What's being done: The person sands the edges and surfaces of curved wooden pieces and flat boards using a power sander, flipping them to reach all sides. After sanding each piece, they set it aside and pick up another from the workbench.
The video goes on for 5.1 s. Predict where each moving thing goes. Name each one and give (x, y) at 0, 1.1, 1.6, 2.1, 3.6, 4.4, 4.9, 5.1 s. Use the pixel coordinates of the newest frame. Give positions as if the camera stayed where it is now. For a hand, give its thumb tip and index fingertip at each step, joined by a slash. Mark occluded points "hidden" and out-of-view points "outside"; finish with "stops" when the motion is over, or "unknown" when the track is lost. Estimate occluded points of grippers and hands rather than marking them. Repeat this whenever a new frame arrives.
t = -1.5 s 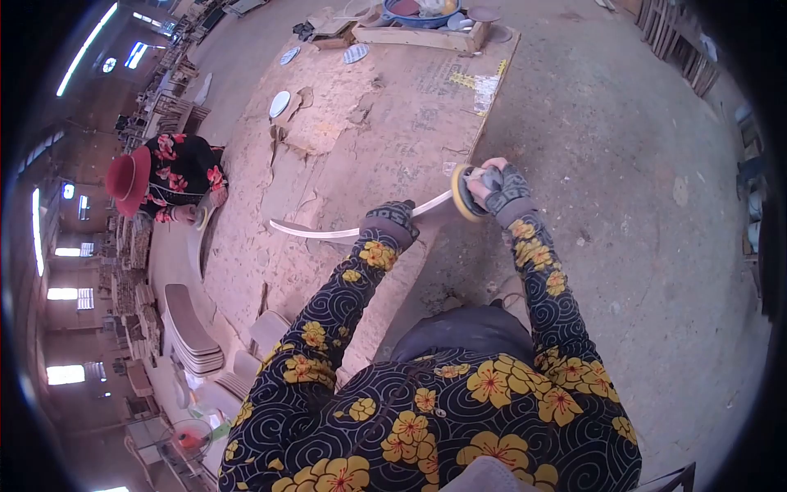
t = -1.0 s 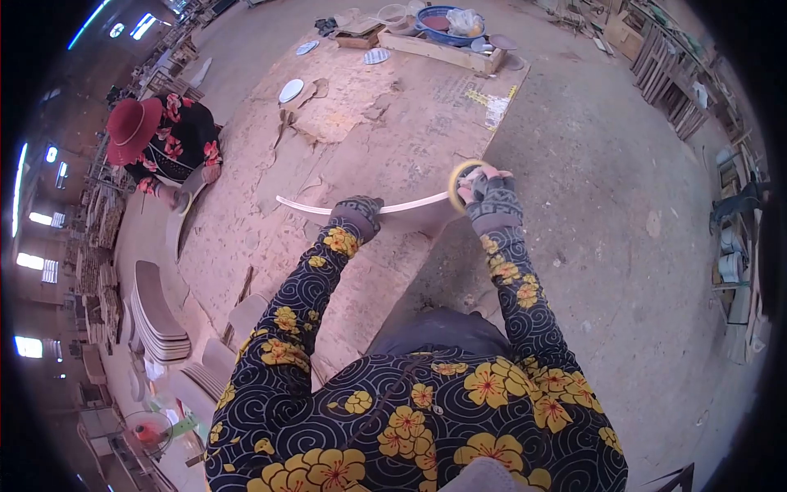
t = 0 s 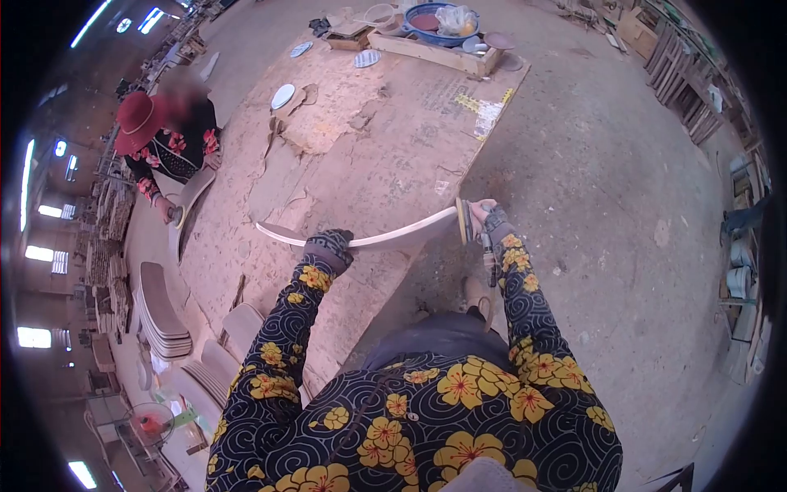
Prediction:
curved wooden panel: (363, 242) (362, 239) (344, 252) (331, 266) (299, 243) (315, 248) (313, 263) (308, 258)
power sander with yellow pad: (472, 220) (467, 232) (456, 252) (367, 254) (440, 221) (282, 294) (347, 173) (297, 261)
left hand: (355, 253)/(347, 241) (354, 251)/(345, 241) (336, 260)/(319, 232) (304, 268)/(289, 269) (273, 258)/(267, 251) (301, 319)/(294, 312) (305, 317)/(301, 310) (299, 320)/(297, 311)
right hand: (469, 202)/(473, 202) (462, 218)/(465, 215) (451, 249)/(458, 230) (368, 259)/(368, 228) (437, 230)/(449, 193) (274, 295)/(280, 279) (333, 171)/(344, 159) (293, 261)/(295, 242)

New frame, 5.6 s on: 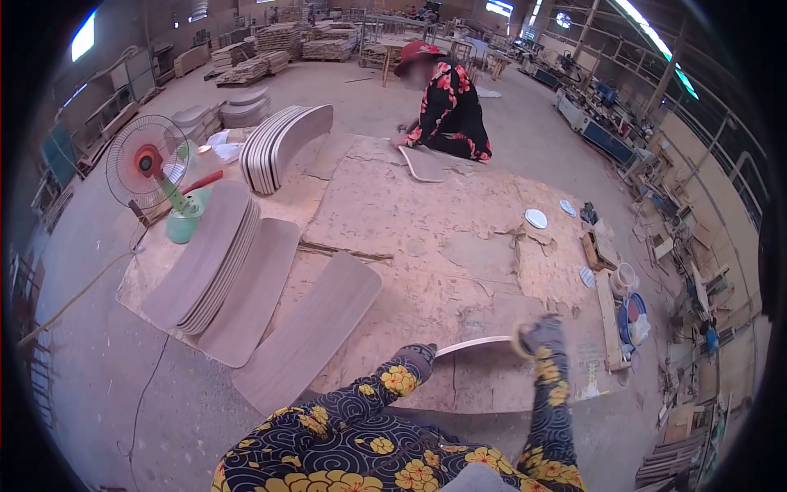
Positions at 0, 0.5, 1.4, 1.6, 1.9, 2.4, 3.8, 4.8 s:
curved wooden panel: (482, 354) (493, 351) (487, 349) (501, 343) (490, 343) (483, 347) (476, 355) (467, 365)
power sander with yellow pad: (528, 338) (562, 346) (540, 341) (474, 334) (554, 340) (495, 337) (542, 358) (546, 361)
left hand: (429, 362)/(430, 351) (428, 363)/(429, 350) (429, 363)/(429, 346) (428, 357)/(426, 337) (426, 357)/(426, 338) (409, 361)/(413, 347) (483, 358)/(478, 340) (484, 360)/(480, 342)
right hand: (527, 329)/(535, 329) (550, 331)/(556, 325) (541, 335)/(548, 330) (478, 335)/(482, 331) (563, 330)/(567, 332) (498, 333)/(503, 328) (542, 352)/(547, 348) (550, 353)/(551, 346)

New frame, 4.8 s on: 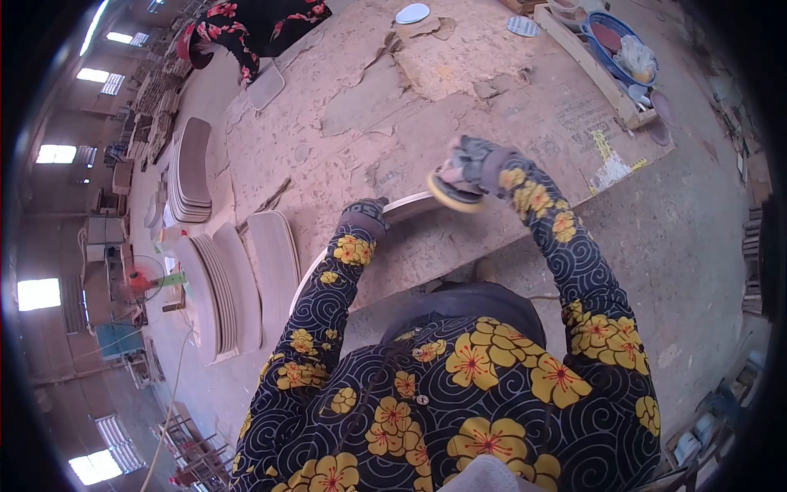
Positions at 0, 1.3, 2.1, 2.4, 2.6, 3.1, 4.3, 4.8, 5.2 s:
curved wooden panel: (375, 240) (378, 235) (380, 226) (378, 211) (389, 185) (438, 216) (447, 226) stops
power sander with yellow pad: (456, 184) (464, 185) (472, 192) (479, 196) (525, 224) (508, 338) (512, 265) (493, 254) (498, 265)
left hand: (389, 223)/(382, 203) (386, 221)/(380, 200) (386, 216)/(379, 197) (379, 208)/(374, 187) (387, 192)/(394, 173) (432, 257)/(456, 257) (458, 213)/(465, 188) stops
right hand: (447, 174)/(455, 158) (460, 171)/(469, 162) (467, 179)/(474, 172) (476, 185)/(484, 175) (524, 214)/(539, 206) (505, 338)/(532, 340) (504, 262)/(518, 262) (488, 253)/(500, 254) (489, 267)/(499, 264)

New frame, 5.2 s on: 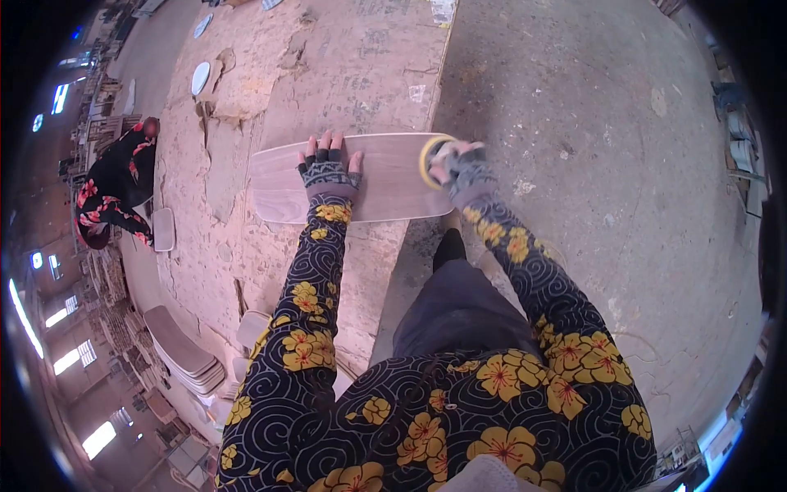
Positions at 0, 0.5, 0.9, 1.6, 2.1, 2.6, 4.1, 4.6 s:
curved wooden panel: (360, 178) (363, 177) (364, 177) (362, 178) (360, 176) (364, 176) (377, 172) (379, 170)
power sander with yellow pad: (441, 161) (455, 174) (458, 173) (441, 205) (432, 154) (449, 133) (474, 180) (472, 156)
right hand: (435, 171)/(442, 159) (447, 187)/(459, 163) (447, 185)/(461, 164) (436, 220)/(444, 197) (432, 161)/(441, 140) (444, 139)/(450, 127) (475, 168)/(484, 164) (473, 143)/(478, 140)

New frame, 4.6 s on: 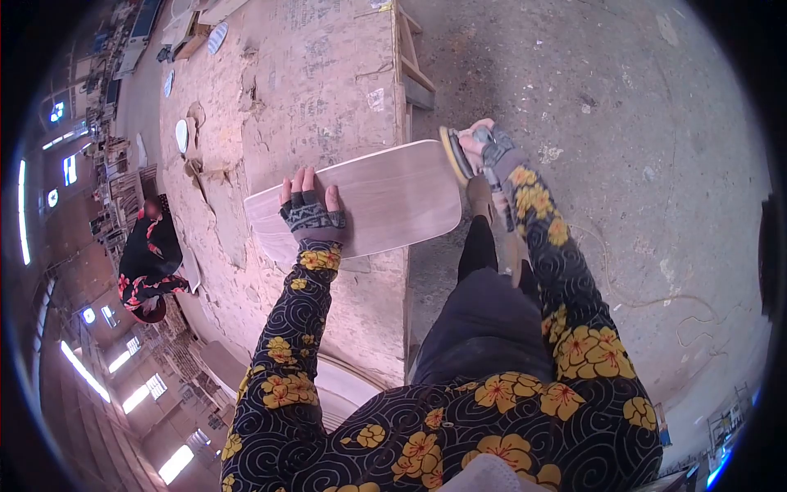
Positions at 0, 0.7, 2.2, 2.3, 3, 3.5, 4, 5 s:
power sander with yellow pad: (464, 153) (467, 196) (450, 215) (449, 224) (499, 223) (468, 239) (429, 227) (480, 190)
right hand: (459, 138)/(466, 130) (468, 199)/(483, 183) (448, 234)/(449, 217) (449, 240)/(453, 222) (494, 233)/(510, 217) (466, 258)/(468, 250) (431, 244)/(430, 227) (488, 193)/(484, 185)

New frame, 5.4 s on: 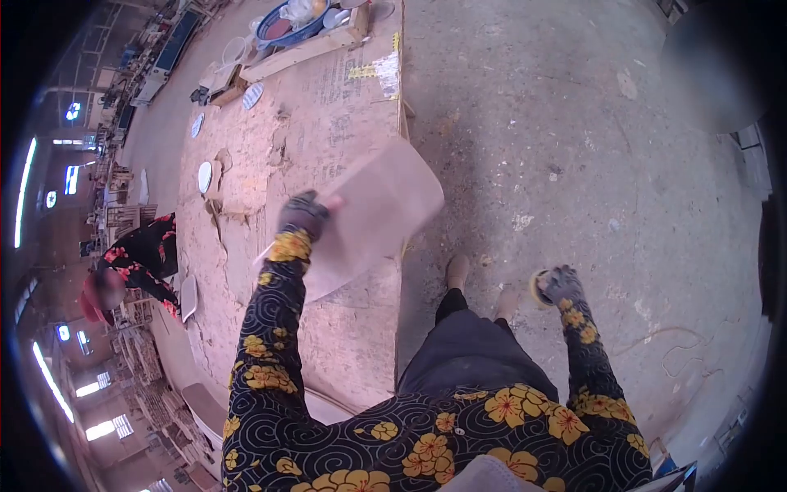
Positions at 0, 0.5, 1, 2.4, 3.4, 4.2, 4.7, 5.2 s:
curved wooden panel: (354, 221) (360, 237) (361, 237) (366, 235) stops
power sander with yellow pad: (547, 287) (486, 262) (441, 201) (443, 212) (441, 242) (444, 235) (449, 219) (456, 203)
left hand: (338, 202)/(312, 195) (342, 248)/(317, 252) (339, 220)/(317, 204) (348, 217)/(331, 198) stops
right hand: (546, 287)/(545, 277) (484, 268)/(494, 248) (434, 205)/(439, 198) (435, 223)/(439, 213) (438, 255)/(439, 246) (446, 234)/(459, 219) (451, 209)/(460, 201) (457, 188)/(456, 191)

